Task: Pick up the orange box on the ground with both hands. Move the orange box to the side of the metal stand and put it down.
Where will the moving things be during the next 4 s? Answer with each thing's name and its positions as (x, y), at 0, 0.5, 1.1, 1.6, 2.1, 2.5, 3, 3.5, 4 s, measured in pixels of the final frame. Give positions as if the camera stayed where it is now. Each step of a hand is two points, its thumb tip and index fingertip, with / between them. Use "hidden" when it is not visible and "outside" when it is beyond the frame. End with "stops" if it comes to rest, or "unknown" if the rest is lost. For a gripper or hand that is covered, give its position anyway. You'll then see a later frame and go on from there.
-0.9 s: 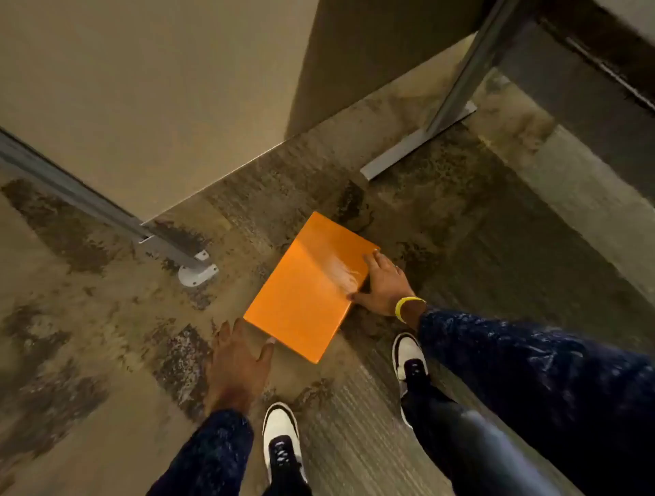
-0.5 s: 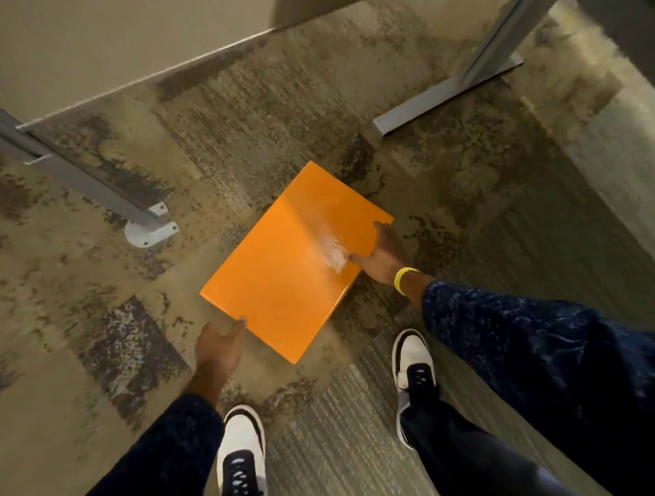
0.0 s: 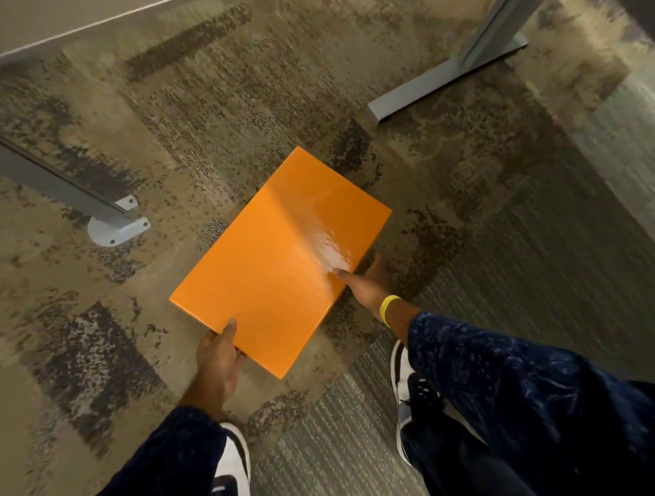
orange box: (283, 262) (281, 261) (320, 236) (416, 173) (434, 152) (438, 148) (448, 144) stops
left hand: (234, 323)/(230, 319) (231, 322)/(225, 312) (265, 287)/(260, 277) (361, 201)/(358, 185) (387, 174)/(375, 164) (391, 172)/(363, 167) (386, 201)/(357, 167) (350, 255)/(320, 197) (345, 240)/(329, 174)
right hand: (335, 266)/(379, 250) (353, 227)/(388, 198) (397, 217)/(418, 196) (482, 167)/(496, 165) (496, 145)/(520, 142) (482, 151)/(516, 140) (426, 181)/(454, 149) (360, 248)/(390, 207) (360, 238)/(401, 202)

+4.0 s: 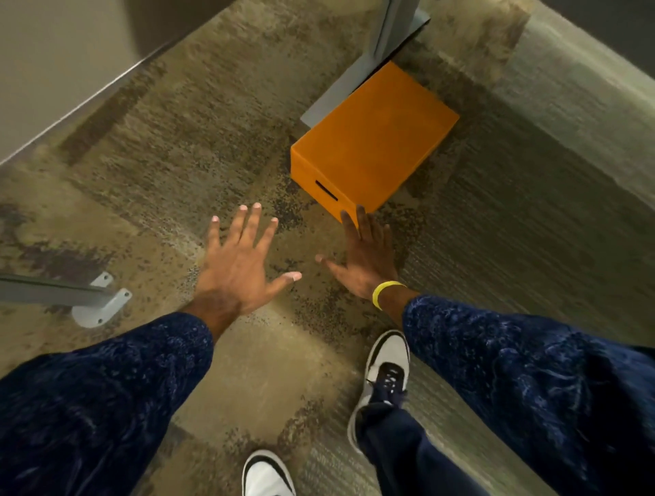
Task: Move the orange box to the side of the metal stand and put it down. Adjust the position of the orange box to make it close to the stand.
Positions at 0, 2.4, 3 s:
orange box: (374, 142) (367, 114) (366, 110)
left hand: (301, 265)/(272, 209) (309, 131)/(305, 109) (322, 146)/(310, 112)
right hand: (319, 254)/(347, 210) (359, 155)/(403, 150) (347, 163)/(383, 135)

